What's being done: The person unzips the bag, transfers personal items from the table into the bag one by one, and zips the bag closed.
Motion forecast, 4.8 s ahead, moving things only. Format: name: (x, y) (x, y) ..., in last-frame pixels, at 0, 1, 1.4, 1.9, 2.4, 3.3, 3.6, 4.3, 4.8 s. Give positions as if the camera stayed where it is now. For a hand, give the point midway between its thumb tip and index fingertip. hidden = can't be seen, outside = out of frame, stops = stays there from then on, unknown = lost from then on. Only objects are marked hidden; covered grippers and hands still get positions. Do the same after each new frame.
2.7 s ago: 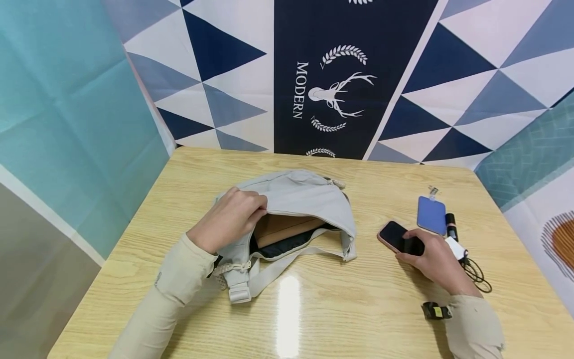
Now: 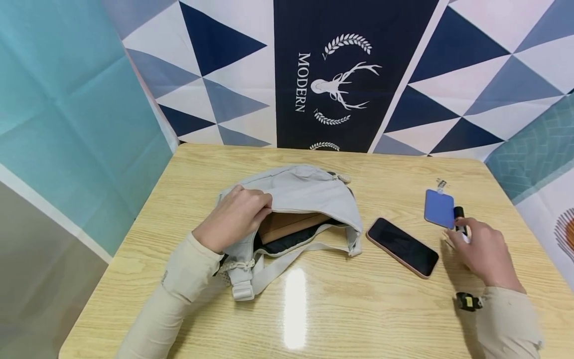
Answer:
black cosmetic tube with a pink band: (460, 216) (461, 218) (468, 211) (456, 204) (426, 202) (334, 227) (317, 237) (273, 235) (262, 241)
right hand: (462, 228) (485, 218) (487, 215) (478, 210) (449, 209) (357, 231) (339, 241) (292, 240) (278, 249)

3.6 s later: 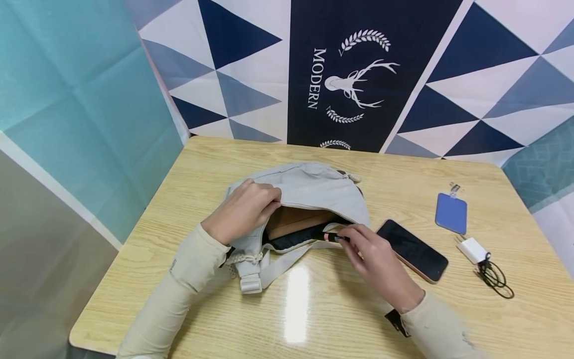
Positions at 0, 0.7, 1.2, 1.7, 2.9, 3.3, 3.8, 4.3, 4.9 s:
black cosmetic tube with a pink band: (328, 236) (284, 233) (272, 238) hidden hidden hidden hidden hidden hidden
right hand: (349, 241) (302, 238) (287, 247) (282, 253) (329, 239) (409, 191) (467, 192) (453, 217) (455, 221)

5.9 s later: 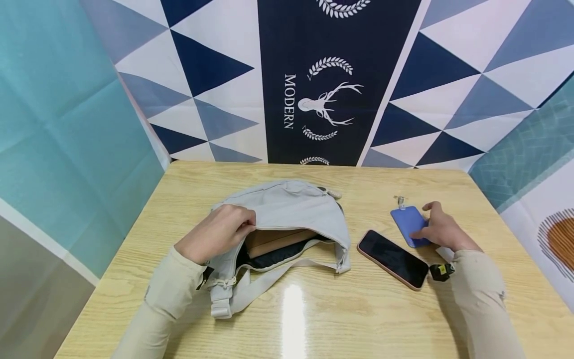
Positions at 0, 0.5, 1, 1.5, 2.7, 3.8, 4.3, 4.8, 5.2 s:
blue badge holder with a clip: (412, 225) (409, 218) (407, 212) (403, 211) (361, 271) (298, 286) (283, 277) (282, 260) (276, 257)
right hand: (427, 223) (424, 213) (422, 205) (421, 198) (380, 255) (322, 276) (308, 271) (306, 261) (301, 257)

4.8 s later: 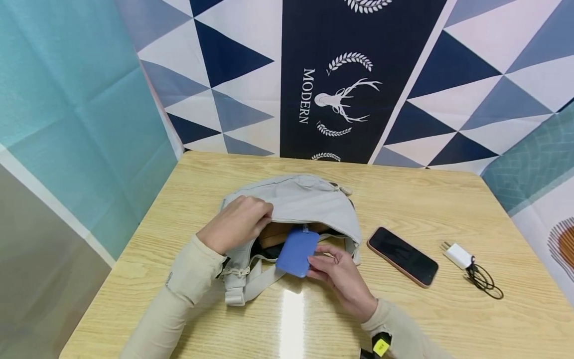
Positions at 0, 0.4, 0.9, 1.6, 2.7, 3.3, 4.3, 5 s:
blue badge holder with a clip: (298, 252) (292, 250) (287, 240) (280, 233) (282, 230) hidden hidden hidden
left hand: (278, 222) (279, 222) (278, 221) (281, 222) (281, 224) (285, 233) (252, 242) (241, 285)
right hand: (319, 255) (314, 251) (305, 249) (300, 243) (311, 253) (326, 272) (285, 292) (245, 290)

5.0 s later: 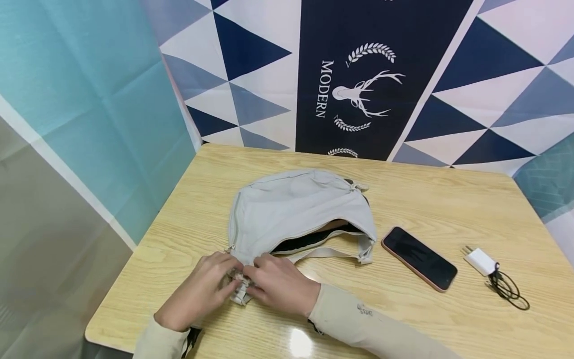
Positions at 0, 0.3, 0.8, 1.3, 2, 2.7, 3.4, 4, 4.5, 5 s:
right hand: (255, 283) (263, 284) (261, 292) (265, 285) (265, 275) (284, 269) (296, 259) (340, 240) (374, 233) (387, 230)

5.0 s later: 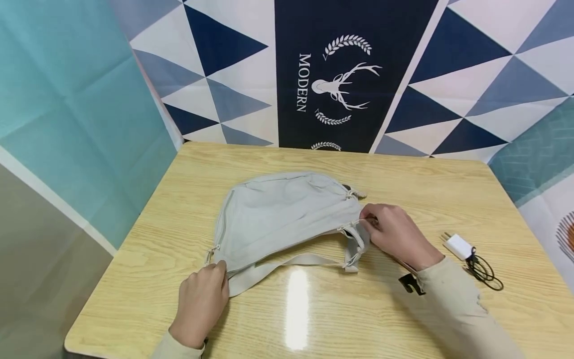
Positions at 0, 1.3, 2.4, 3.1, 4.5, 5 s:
left hand: (231, 279) (332, 233) (330, 237) (333, 247) (371, 213) (356, 213)
right hand: (368, 222) (374, 250) (384, 272) (381, 234) (370, 225) (370, 225)

